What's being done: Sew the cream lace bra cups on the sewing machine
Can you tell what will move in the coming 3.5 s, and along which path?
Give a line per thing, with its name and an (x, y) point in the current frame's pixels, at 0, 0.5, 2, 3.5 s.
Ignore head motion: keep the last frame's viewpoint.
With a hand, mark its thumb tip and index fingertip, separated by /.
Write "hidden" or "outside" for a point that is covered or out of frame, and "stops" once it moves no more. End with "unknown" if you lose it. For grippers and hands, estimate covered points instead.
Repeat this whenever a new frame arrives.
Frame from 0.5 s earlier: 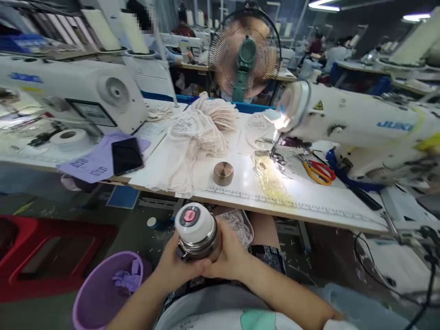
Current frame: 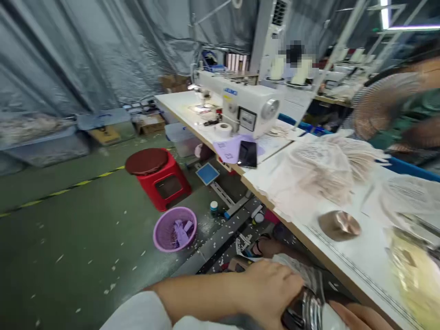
steel thermos flask: (285, 283) (273, 298) (266, 234) (220, 258)
bronze metal thermos cap: (340, 225) (340, 225) (334, 211) (262, 270)

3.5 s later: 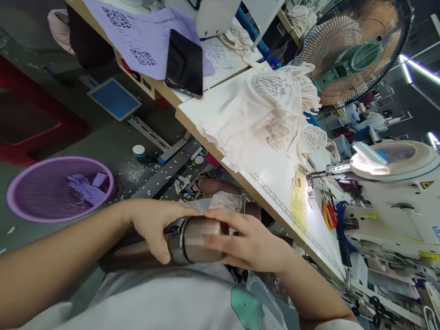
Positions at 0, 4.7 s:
cream lace bra piece: (227, 202) (288, 231)
left hand: (169, 260)/(203, 234) (340, 177)/(323, 171)
right hand: (215, 264)/(202, 240) (379, 288)/(316, 247)

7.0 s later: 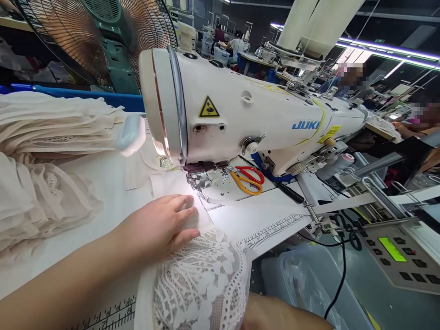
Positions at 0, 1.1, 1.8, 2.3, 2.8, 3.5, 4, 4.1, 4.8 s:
cream lace bra piece: (196, 275) (180, 244) (177, 238) (168, 242) (142, 251) (151, 239) (151, 225) (150, 223) (141, 221)
left hand: (199, 230)/(192, 220) (191, 217)/(194, 208) (194, 211)/(187, 192) (188, 207)/(182, 188) (175, 201)/(187, 194) (185, 240)/(201, 227) (181, 221)/(195, 215) (181, 219)/(196, 212) (179, 194)/(188, 190)
right hand: outside/(170, 320) (158, 329)/(114, 269) (158, 291)/(137, 236) (152, 293)/(138, 243) (190, 269)/(132, 284) (222, 227)/(209, 225) (215, 223)/(197, 208) (214, 221)/(195, 203) (203, 217)/(195, 196)

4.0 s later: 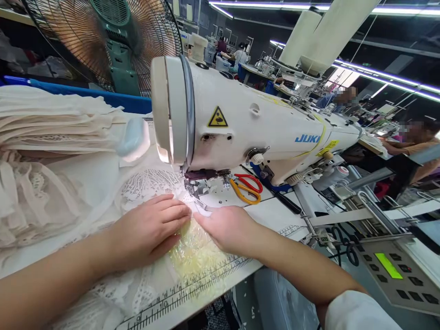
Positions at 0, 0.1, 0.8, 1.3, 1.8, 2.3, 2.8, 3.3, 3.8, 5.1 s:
cream lace bra piece: (144, 234) (144, 231) (134, 229) (137, 226) (140, 238) (158, 237) (161, 234) (162, 226) (164, 221) (172, 209)
left hand: (178, 230)/(193, 224) (178, 228)/(193, 221) (176, 201)/(186, 197) (161, 208)/(168, 214) (173, 192)/(161, 198) (158, 206)/(175, 198) (168, 201)/(177, 195) (167, 191)/(174, 189) (156, 244)/(165, 200) (160, 193)/(150, 176)
right hand: (212, 233)/(194, 216) (211, 231)/(192, 211) (201, 226)/(193, 204) (203, 232)/(196, 212) (155, 279)/(157, 260) (189, 241)/(185, 227) (190, 235)/(188, 224) (190, 226)/(190, 218) (208, 242)/(194, 228) (216, 238)/(202, 229)

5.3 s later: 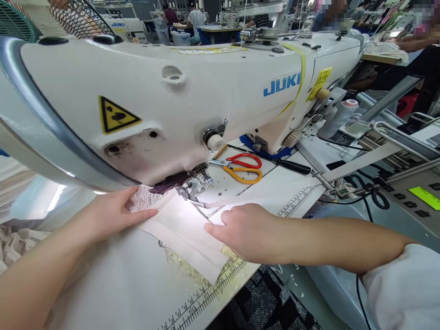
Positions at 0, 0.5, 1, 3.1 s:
cream lace bra piece: (168, 218) (157, 210) (156, 203) outside
left hand: (153, 204)/(140, 193) (201, 256)/(208, 239) (181, 243)/(191, 231) outside/(3, 235)
right hand: (233, 240)/(216, 236) (234, 241)/(218, 240) (217, 230)/(202, 227) (205, 239)/(193, 227)

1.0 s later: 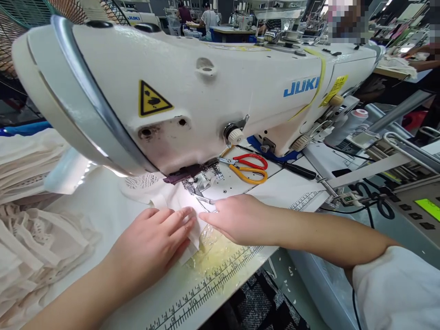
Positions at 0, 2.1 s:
cream lace bra piece: (162, 194) outside
left hand: (186, 234)/(195, 224) (8, 188)/(15, 210)
right hand: (221, 225)/(206, 221) (208, 233)/(196, 221)

